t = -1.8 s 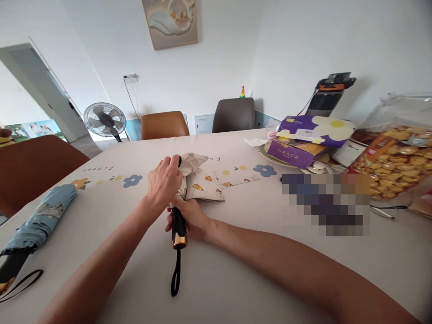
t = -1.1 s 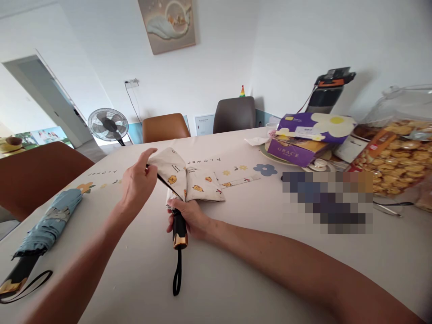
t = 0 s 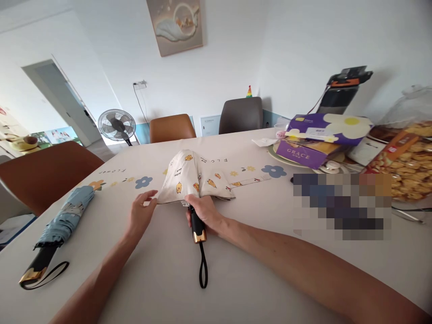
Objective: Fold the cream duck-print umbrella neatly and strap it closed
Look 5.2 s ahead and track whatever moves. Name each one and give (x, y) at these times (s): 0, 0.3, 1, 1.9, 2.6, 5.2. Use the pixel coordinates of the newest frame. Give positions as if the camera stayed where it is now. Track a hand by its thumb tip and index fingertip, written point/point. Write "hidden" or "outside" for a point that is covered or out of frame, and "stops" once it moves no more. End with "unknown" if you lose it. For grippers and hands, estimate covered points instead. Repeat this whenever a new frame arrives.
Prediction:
cream duck-print umbrella: (190, 187) (189, 188) (184, 193) (191, 190) (183, 188) (214, 213)
left hand: (158, 198)/(158, 193) (180, 188)/(179, 177) (181, 169)/(188, 171) (180, 171)/(187, 176) (191, 185)/(190, 186) (205, 187)/(216, 210)
right hand: (185, 199)/(190, 207) (183, 203)/(187, 207) (179, 207)/(183, 210) (184, 196)/(186, 200) (180, 209)/(182, 215) (236, 201)/(224, 200)

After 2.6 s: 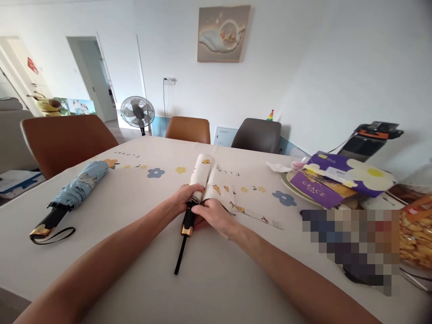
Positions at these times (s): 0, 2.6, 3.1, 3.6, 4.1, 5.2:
cream duck-print umbrella: (198, 189) (224, 222) (224, 220) (223, 213) (219, 214) (202, 200)
left hand: (205, 188)/(203, 189) (221, 194)/(227, 219) (223, 206)/(226, 218) (213, 189)/(211, 179) (230, 229)/(221, 212) (213, 199)/(213, 196)
right hand: (192, 209)/(193, 215) (249, 216)/(236, 212) (248, 215)/(241, 211) (248, 198)/(239, 200) (241, 198)/(234, 203) (250, 193)/(256, 196)

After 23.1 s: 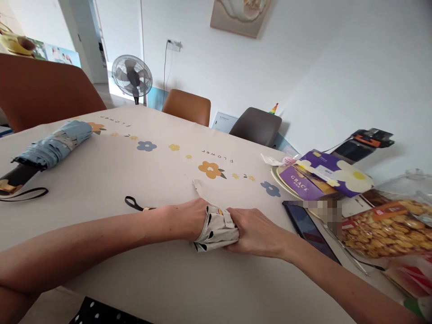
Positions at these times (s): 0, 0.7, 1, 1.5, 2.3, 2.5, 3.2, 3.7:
cream duck-print umbrella: (213, 227) (213, 227) (222, 224) (228, 221) (224, 218) (231, 228) (226, 229) (232, 227)
left hand: (210, 224)/(209, 229) (215, 231)/(215, 225) (216, 222)/(220, 224) (219, 208)/(224, 211) (211, 204)/(215, 210) (226, 206)/(226, 209) (207, 211)/(215, 215) (222, 198)/(220, 205)
right hand: (227, 243)/(228, 228) (243, 214)/(234, 207) (238, 238)/(234, 220) (231, 244)/(227, 237) (228, 237)/(230, 228) (236, 241)/(227, 246) (229, 242)/(229, 233) (237, 238)/(230, 244)

